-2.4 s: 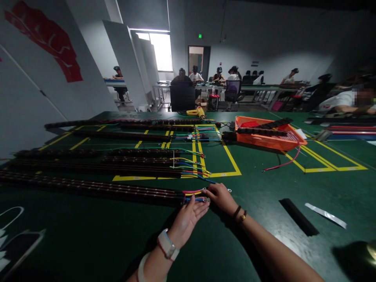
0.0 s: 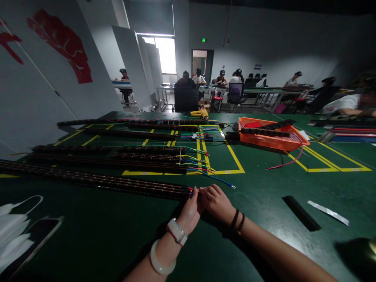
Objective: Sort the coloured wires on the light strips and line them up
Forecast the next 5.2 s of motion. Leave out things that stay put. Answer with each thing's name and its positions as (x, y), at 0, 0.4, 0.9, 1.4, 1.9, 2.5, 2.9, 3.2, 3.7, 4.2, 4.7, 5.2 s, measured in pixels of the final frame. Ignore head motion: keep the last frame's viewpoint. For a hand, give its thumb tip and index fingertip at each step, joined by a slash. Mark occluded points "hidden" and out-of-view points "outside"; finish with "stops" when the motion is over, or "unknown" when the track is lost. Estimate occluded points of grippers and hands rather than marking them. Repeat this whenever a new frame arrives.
left hand: (198, 188)/(203, 190) (197, 187)/(207, 190) (197, 188)/(207, 191) (198, 189)/(207, 191) (197, 187)/(209, 190) (197, 188)/(209, 193) (197, 187)/(209, 190) (207, 191)/(214, 202) (213, 197)/(219, 212) (213, 197)/(219, 212) (213, 197)/(218, 211) (201, 188)/(217, 200)
right hand: (203, 199)/(199, 194) (210, 197)/(212, 190) (208, 189)/(213, 192) (202, 177)/(207, 183) (209, 190)/(216, 197) (208, 185)/(215, 192) (210, 192)/(217, 200) (208, 192)/(217, 196) (211, 190)/(215, 185) (212, 190)/(212, 185) (211, 189)/(210, 184) (200, 192)/(199, 189)

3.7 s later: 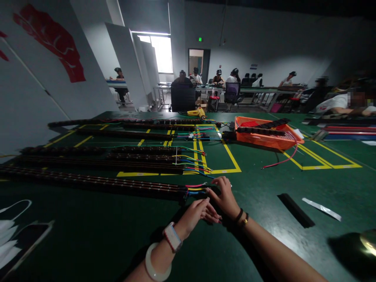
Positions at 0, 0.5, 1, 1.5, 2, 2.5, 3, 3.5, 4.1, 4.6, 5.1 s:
left hand: (209, 197)/(216, 212) (210, 197)/(215, 211) (209, 197)/(215, 211) (197, 188)/(213, 199) (195, 190)/(198, 192) (194, 187)/(204, 191) (196, 188)/(205, 192) (198, 190)/(203, 193) (197, 189)/(206, 193) (196, 189)/(208, 196) (201, 191)/(212, 205)
right hand: (208, 189)/(211, 185) (208, 190)/(209, 185) (207, 189)/(206, 183) (196, 192)/(196, 189) (198, 196)/(197, 198) (206, 194)/(208, 189) (206, 192)/(210, 194) (200, 177)/(204, 181) (205, 188)/(213, 196) (207, 187)/(214, 196) (207, 193)/(213, 202)

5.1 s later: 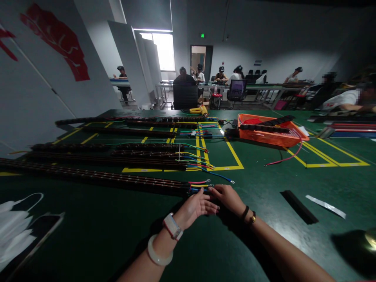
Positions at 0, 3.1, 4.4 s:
long black light strip bundle with red, yellow and blue wires: (101, 177) (82, 171) (103, 156)
left hand: (203, 187)/(214, 200) (167, 235)/(173, 225) (115, 156)/(99, 158)
right hand: (209, 188)/(215, 198) (180, 185)/(184, 180) (184, 173)/(185, 167)

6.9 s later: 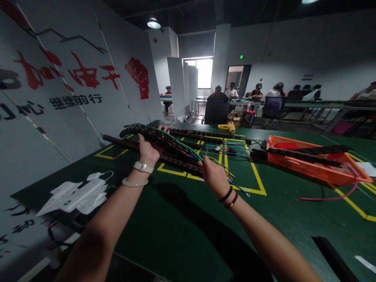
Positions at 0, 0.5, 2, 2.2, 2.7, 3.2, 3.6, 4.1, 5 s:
black light strip bundle with long green wire: (157, 139) (147, 162) (144, 169) stops
left hand: (139, 130)/(160, 125) (141, 161)/(159, 156) (226, 217)/(232, 233) (226, 217)/(233, 233) (223, 210)/(232, 220) (217, 203)/(223, 205) (216, 203)/(218, 203) (214, 198)/(220, 197) (213, 197)/(220, 200)
right hand: (199, 164)/(202, 166) (197, 178)/(200, 181) (212, 207)/(215, 205) (213, 200)/(215, 208) (212, 203)/(216, 208) (216, 207)/(215, 204) (219, 209)/(217, 200) (222, 209)/(219, 204) (230, 216)/(227, 210)

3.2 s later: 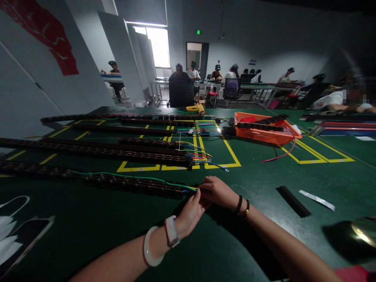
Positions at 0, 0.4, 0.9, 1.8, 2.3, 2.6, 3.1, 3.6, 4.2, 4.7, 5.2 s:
left hand: (202, 189)/(208, 189) (201, 190)/(203, 189) (198, 186)/(203, 182) (197, 185)/(204, 185) (197, 184)/(205, 186) (197, 185)/(205, 186) (198, 185)/(206, 185) (200, 185)/(205, 185) (199, 185)/(204, 187) (199, 185)/(204, 186) (200, 188)/(206, 191)
right hand: (200, 194)/(199, 191) (204, 194)/(201, 185) (207, 193)/(203, 189) (215, 197)/(212, 192) (213, 187)/(214, 187) (207, 172)/(208, 171) (216, 190)/(223, 192) (217, 183)/(223, 192) (216, 189)/(220, 191) (216, 203)/(225, 198) (216, 190)/(223, 195)

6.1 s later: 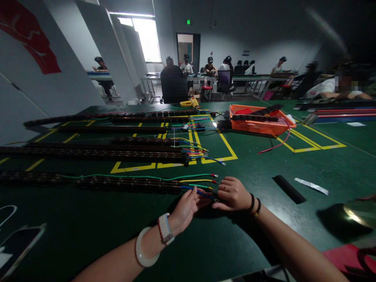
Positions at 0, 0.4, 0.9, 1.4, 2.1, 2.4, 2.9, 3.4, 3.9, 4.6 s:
left hand: (197, 186)/(204, 191) (204, 190)/(212, 198) (212, 198)/(214, 211) (212, 198)/(214, 211) (211, 197)/(212, 204) (197, 185)/(204, 184) (195, 183)/(203, 184) (194, 184)/(197, 184) (193, 182)/(199, 177) (194, 184)/(198, 179)
right hand: (212, 205)/(222, 199) (212, 186)/(219, 193) (209, 196)/(218, 200) (215, 169)/(214, 169) (194, 188)/(199, 186) (195, 185)/(199, 185) (194, 186)/(199, 185) (197, 191)/(193, 185) (198, 189)/(202, 186) (199, 189)/(196, 185)

